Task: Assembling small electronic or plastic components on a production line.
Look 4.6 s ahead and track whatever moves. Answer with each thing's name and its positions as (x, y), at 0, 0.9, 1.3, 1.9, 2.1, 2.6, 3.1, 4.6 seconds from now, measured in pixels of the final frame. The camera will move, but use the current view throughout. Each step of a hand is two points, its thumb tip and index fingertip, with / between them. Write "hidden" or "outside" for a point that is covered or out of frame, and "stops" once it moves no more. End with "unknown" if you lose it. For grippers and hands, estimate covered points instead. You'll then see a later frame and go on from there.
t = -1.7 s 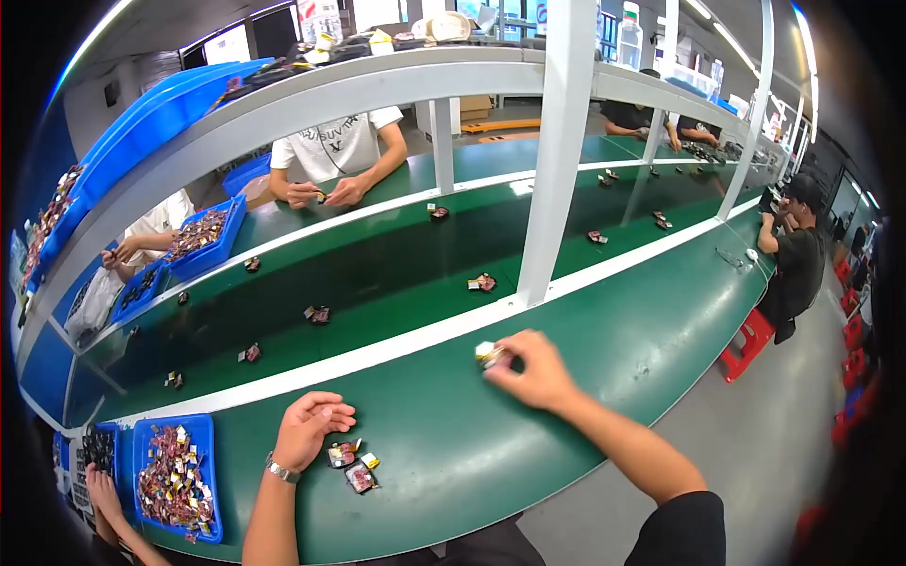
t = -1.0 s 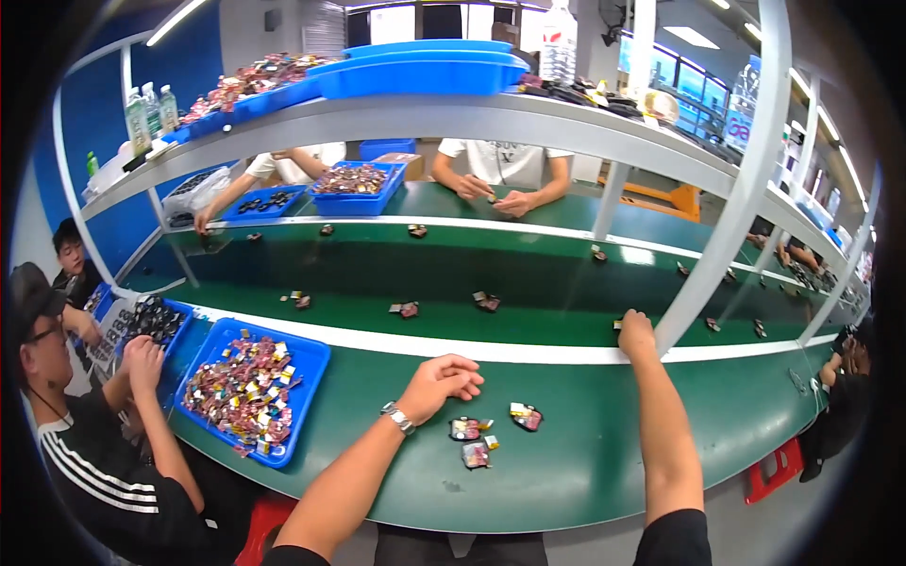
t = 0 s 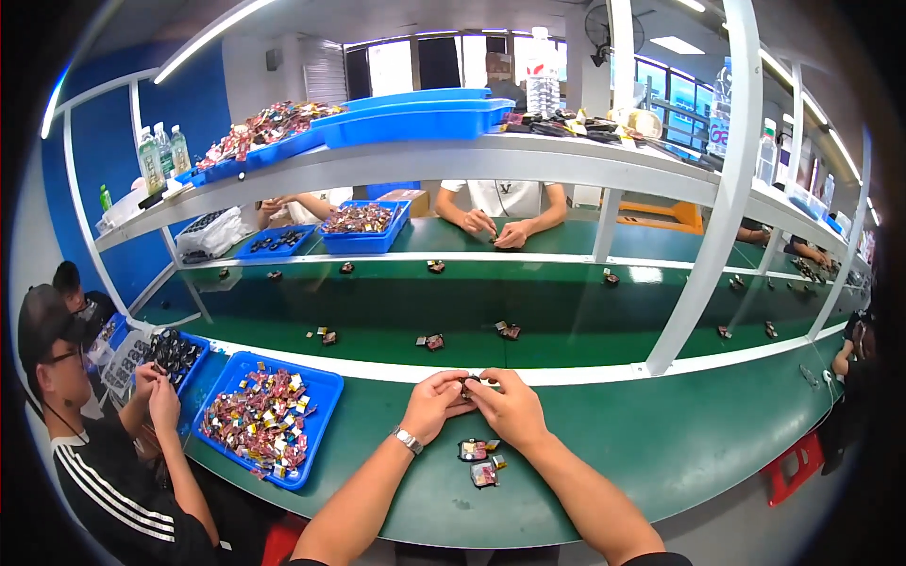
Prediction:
right hand: (479, 398)/(476, 383) (483, 400)/(484, 395) (481, 409)/(481, 405) (480, 407)/(476, 399) (478, 407)/(474, 399) (475, 407)/(470, 397) stops

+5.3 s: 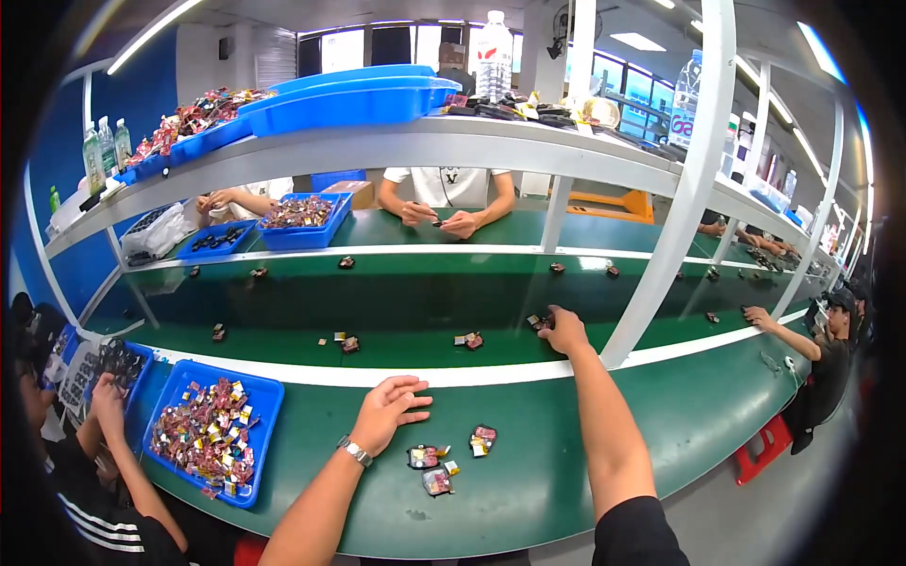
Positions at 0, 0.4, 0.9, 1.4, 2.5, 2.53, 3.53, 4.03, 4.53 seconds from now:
small black shell with circuit board and battery: (549, 318) (589, 335) stops
small black shell with circuit board and battery: (537, 324) (442, 392) (400, 413) (392, 400) (446, 407) (449, 407) (461, 406) stops
left hand: (410, 394)/(416, 381) (412, 390)/(432, 394) (411, 391)/(423, 383) (407, 390)/(415, 370) (413, 403)/(419, 391) (413, 403)/(418, 391) (406, 401)/(411, 390) stops
right hand: (542, 335)/(553, 305) (468, 400)/(458, 355) (442, 406)/(427, 369) (421, 401)/(419, 378) (426, 415)/(425, 409) (425, 415)/(424, 409) (421, 413)/(421, 408) (420, 413)/(417, 405) (419, 414)/(415, 402)

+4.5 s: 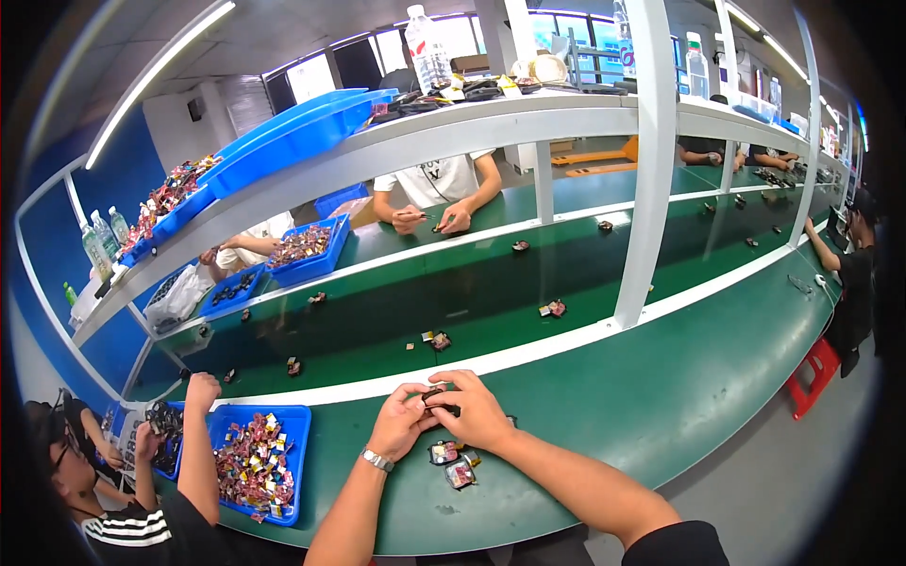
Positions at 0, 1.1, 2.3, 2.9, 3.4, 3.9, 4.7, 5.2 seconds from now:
small black shell with circuit board and battery: (433, 399) (407, 403) (488, 344) stops
small black shell with circuit board and battery: (553, 308) (553, 308) hidden (501, 333) (407, 415) (411, 412) (423, 414) (426, 413)
left hand: (423, 401)/(425, 390) (423, 397)/(426, 385) (425, 395)/(434, 379) (426, 392)/(438, 381) (433, 397)/(446, 384) (435, 402)/(443, 389) stops
right hand: (437, 412)/(431, 401) (438, 404)/(433, 396) (557, 298)/(571, 277) (529, 341)/(522, 306) (462, 404)/(441, 380) (452, 411)/(448, 406) (449, 411)/(448, 407) (443, 413)/(441, 407)

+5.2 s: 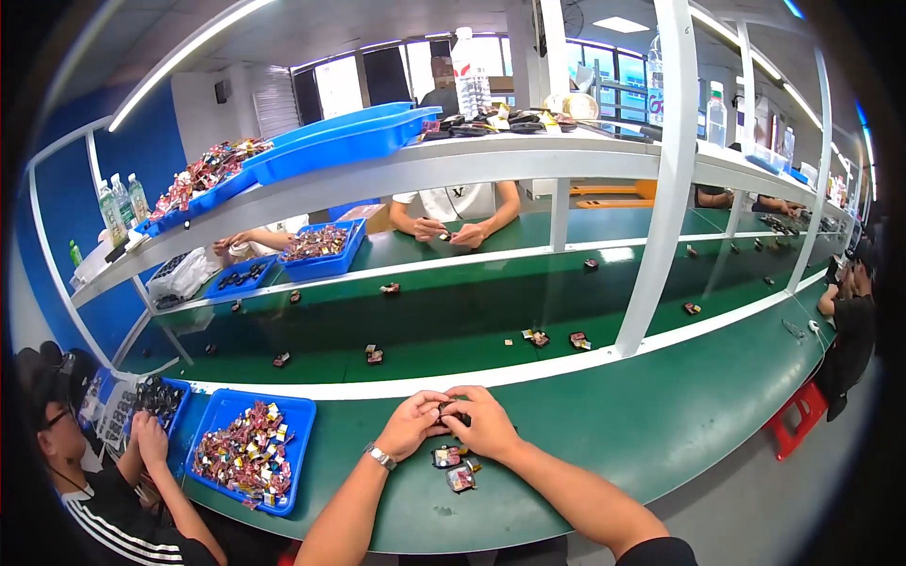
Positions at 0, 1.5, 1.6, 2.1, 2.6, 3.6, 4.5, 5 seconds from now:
small black shell with circuit board and battery: (447, 412) (444, 403) (442, 404) (440, 404) (440, 405) (443, 400) (573, 340) (573, 340)
small black shell with circuit board and battery: (538, 338) (538, 338) (538, 338) (538, 338) (538, 338) (538, 338) (583, 330) (475, 412)
left hand: (438, 410)/(445, 399) (433, 404)/(438, 394) (434, 404)/(439, 394) (434, 404)/(439, 393) (436, 404)/(438, 393) (433, 404)/(437, 394) (422, 398)/(427, 383) (406, 392)/(422, 390)
right hand: (449, 419)/(447, 413) (448, 412)/(443, 403) (447, 410)/(444, 403) (448, 414)/(444, 404) (451, 413)/(446, 405) (441, 418)/(441, 400) (588, 323)/(595, 320) (458, 407)/(450, 370)

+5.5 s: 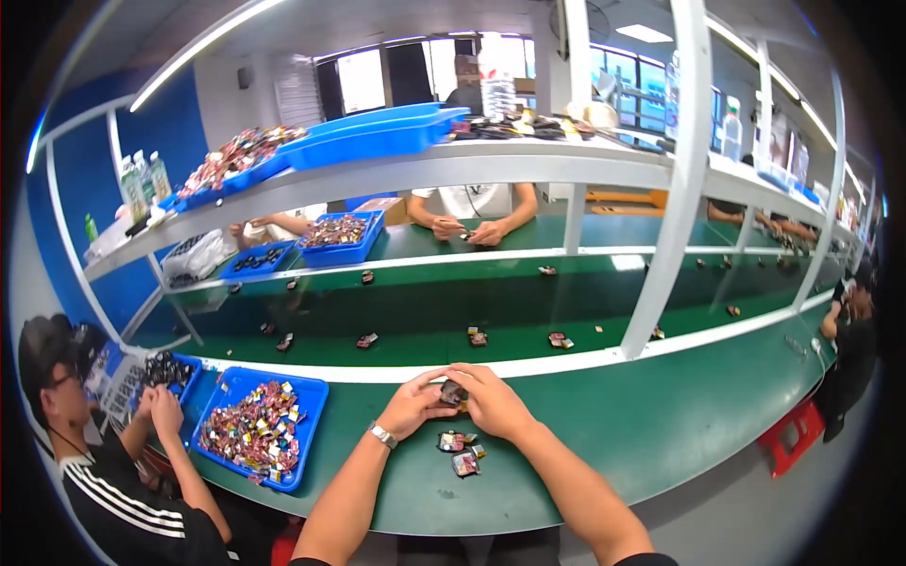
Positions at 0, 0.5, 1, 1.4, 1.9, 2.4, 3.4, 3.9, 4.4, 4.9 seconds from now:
small black shell with circuit board and battery: (453, 393) (431, 392) (444, 393) (450, 391) (451, 390) (452, 389) (448, 384) (439, 385) (448, 383) (485, 337)
right hand: (466, 394)/(451, 372) (462, 405)/(460, 400) (462, 407)/(462, 403) (457, 402)/(456, 397) (456, 402)/(456, 397) (457, 405)/(453, 395) (453, 401)/(448, 392) (458, 396)/(456, 390) (457, 398)/(456, 390) (493, 345)/(497, 335)

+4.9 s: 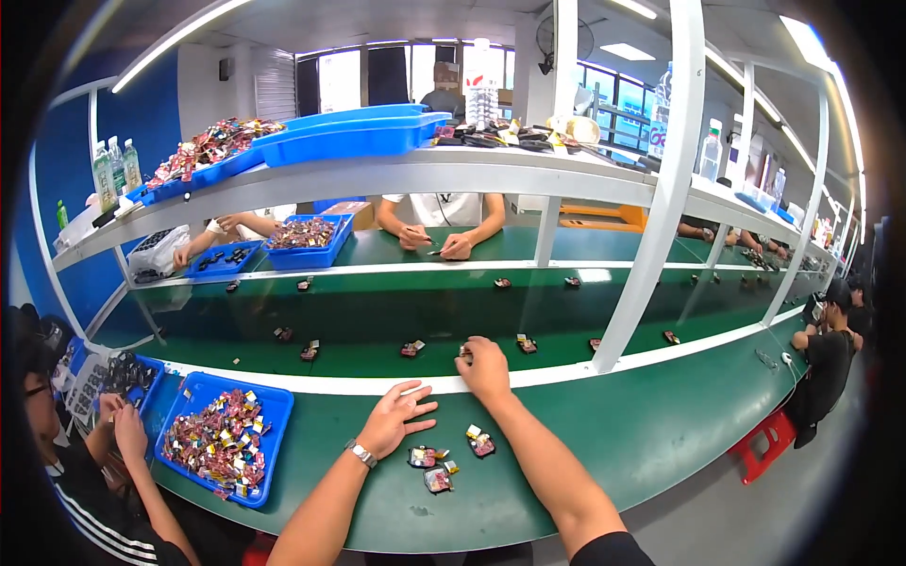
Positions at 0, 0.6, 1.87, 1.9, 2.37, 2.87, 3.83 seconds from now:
small black shell with circuit board and battery: (527, 344) (526, 342) (395, 410) (396, 410) (411, 407) (430, 410) (448, 403)
right hand: (461, 358)/(466, 348) (527, 347)/(545, 331) (430, 413)/(427, 405) (430, 415)/(427, 407) (429, 413)/(428, 408) (426, 416)/(425, 410) (423, 416)/(418, 409)

